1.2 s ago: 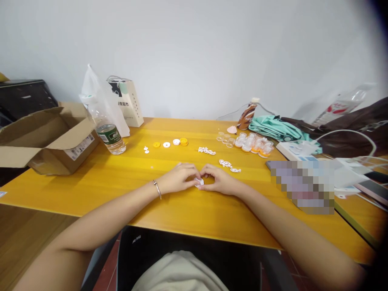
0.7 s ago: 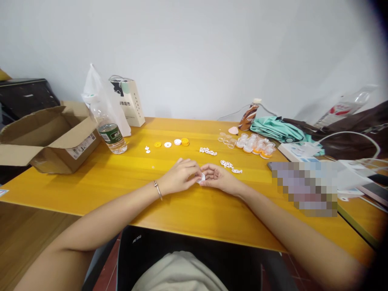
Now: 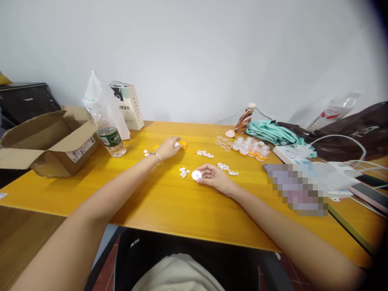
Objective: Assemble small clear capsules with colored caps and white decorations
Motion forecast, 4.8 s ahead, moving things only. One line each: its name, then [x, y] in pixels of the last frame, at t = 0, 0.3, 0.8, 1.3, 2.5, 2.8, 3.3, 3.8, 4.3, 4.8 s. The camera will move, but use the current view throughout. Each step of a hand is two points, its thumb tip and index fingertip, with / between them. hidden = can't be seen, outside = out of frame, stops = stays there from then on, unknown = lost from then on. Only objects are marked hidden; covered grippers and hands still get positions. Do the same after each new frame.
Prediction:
orange round cap: [183, 144] [184, 143] [185, 165] [190, 169] [193, 177] [193, 175] [194, 187] stops
white spoked wheel piece: hidden hidden hidden hidden hidden hidden hidden [218, 165] [217, 160] [206, 166]
left hand: [180, 146]/[180, 140] [185, 145]/[186, 141] [184, 167]/[190, 160] [189, 174]/[193, 165] [194, 183]/[198, 174] [194, 181]/[199, 172] [195, 193]/[200, 186] [185, 166]/[187, 163] [186, 177]/[187, 171] [184, 174]/[185, 175]
right hand: [197, 182]/[198, 172] [198, 183]/[198, 172] [196, 179]/[194, 168] [196, 178]/[195, 169] [195, 181]/[198, 175] [197, 178]/[198, 172] [217, 158]/[220, 162] [218, 167]/[221, 166] [219, 161]/[220, 163] [208, 167]/[208, 169]

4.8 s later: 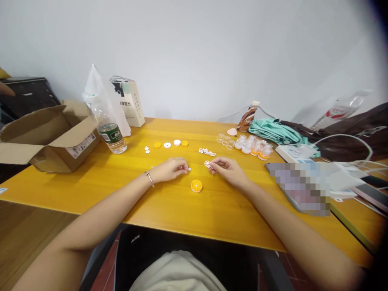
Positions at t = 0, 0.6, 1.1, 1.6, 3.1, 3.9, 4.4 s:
white spoked wheel piece: [208, 164] [208, 163] [202, 172] [202, 172] [199, 171] [200, 169] [201, 172]
white spoked wheel piece: [185, 171] [159, 171] hidden hidden hidden hidden hidden
left hand: [186, 171]/[186, 173] [162, 169]/[162, 165] [174, 163]/[175, 163] [176, 149]/[176, 146] [199, 176]/[205, 167] [197, 171]/[198, 166] [198, 174]/[201, 173]
right hand: [210, 165]/[211, 167] [212, 163]/[212, 163] [204, 168]/[204, 170] [203, 168]/[203, 170] [201, 171]/[202, 169] [205, 164]/[203, 168] [203, 171]/[204, 170]

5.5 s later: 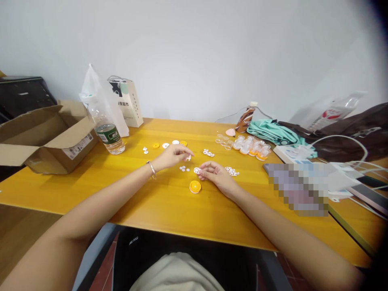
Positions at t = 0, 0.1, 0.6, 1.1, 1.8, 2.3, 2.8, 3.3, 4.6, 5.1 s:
white spoked wheel piece: [198, 171] [197, 171] [197, 171] [196, 173] [197, 173] [197, 173] [199, 170] [199, 171] [196, 183] [196, 183]
white spoked wheel piece: [189, 158] [189, 163] [191, 165] [192, 169] [194, 171] [195, 172] [197, 169] [197, 170] [195, 182] [195, 182]
left hand: [189, 155]/[193, 156] [189, 162]/[192, 161] [193, 168]/[193, 165] [194, 172]/[195, 170] [196, 175]/[200, 172] [197, 176]/[201, 171] [197, 172]/[197, 166] [199, 172]/[197, 171] [197, 186]/[198, 186] [197, 185]/[198, 186]
right hand: [200, 172]/[202, 169] [200, 172]/[201, 169] [200, 173]/[201, 170] [199, 174]/[200, 171] [199, 176]/[203, 170] [199, 176]/[205, 170] [200, 173]/[207, 169] [201, 172]/[207, 172] [196, 193]/[197, 185] [199, 193]/[197, 178]

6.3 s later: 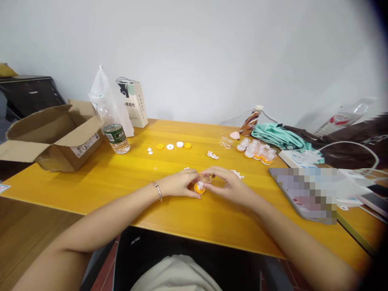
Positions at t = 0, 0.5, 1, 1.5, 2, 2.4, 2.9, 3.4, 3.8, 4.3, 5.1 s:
orange round cap: [199, 189] [199, 186] [201, 181] [205, 179] [200, 185] [201, 184] [202, 185] [202, 184] [202, 185] [203, 183] [205, 182]
left hand: [202, 199]/[200, 186] [203, 193]/[197, 186] [203, 189]/[204, 168] [204, 183]/[202, 174] [201, 176]/[210, 170] [201, 174]/[201, 162] [202, 175]/[203, 163] [201, 172]/[204, 166] [202, 178]/[202, 162] [202, 176]/[200, 157] [200, 167]/[198, 175]
right hand: [206, 185]/[200, 177] [203, 190]/[201, 177] [203, 179]/[197, 174] [200, 186]/[206, 172] [202, 186]/[210, 176] [203, 184]/[213, 175] [203, 185]/[213, 176] [202, 186]/[214, 177] [203, 186]/[214, 177] [203, 185]/[215, 176] [207, 182]/[218, 176]

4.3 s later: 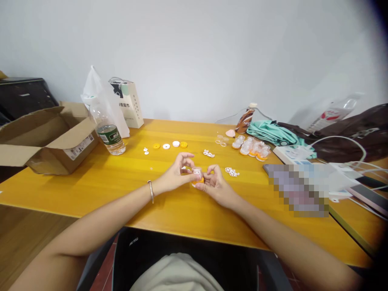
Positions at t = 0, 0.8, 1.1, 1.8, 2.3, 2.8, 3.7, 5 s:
orange round cap: [198, 181] [199, 180] [201, 178] [199, 175] [200, 173] [199, 178] [200, 177] [239, 150]
clear plastic dome: [197, 173] [199, 172] [199, 171] [195, 167] [196, 166] [198, 169] [197, 169] [242, 145]
left hand: [197, 174]/[194, 156] [195, 166]/[194, 173] [199, 178]/[203, 170] [198, 173]/[200, 167] [200, 171]/[200, 170] [199, 174]/[202, 178] [200, 177]/[203, 174] [198, 172]/[201, 166]
right hand: [198, 184]/[210, 174] [202, 180]/[212, 174] [200, 182]/[211, 173] [203, 176]/[210, 170] [199, 176]/[212, 172] [204, 180]/[208, 175] [200, 180]/[210, 175] [234, 150]/[243, 144]

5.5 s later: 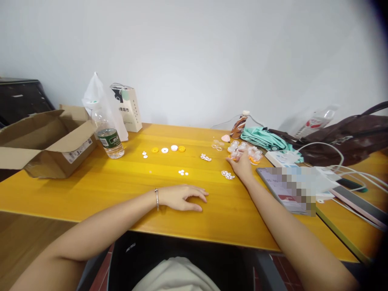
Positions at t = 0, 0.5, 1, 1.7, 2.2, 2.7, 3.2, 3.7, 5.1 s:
small white disc: [145, 156] [145, 156] [145, 156] hidden hidden [188, 189] stops
yellow disc: [155, 150] [155, 150] [155, 150] [155, 150] [155, 150] [155, 150] [155, 150] [160, 148] [188, 190]
left hand: [200, 212]/[209, 205] [194, 223]/[212, 202] [199, 225]/[213, 203] [157, 150]/[156, 152] [146, 156]/[147, 156] [190, 193]/[190, 194] [160, 151]/[161, 147] [162, 151]/[162, 146] [153, 172]/[151, 171]
right hand: [228, 157]/[238, 151] [229, 158]/[228, 159] [235, 156]/[231, 155] [210, 196]/[202, 185] [212, 194]/[206, 185] stops

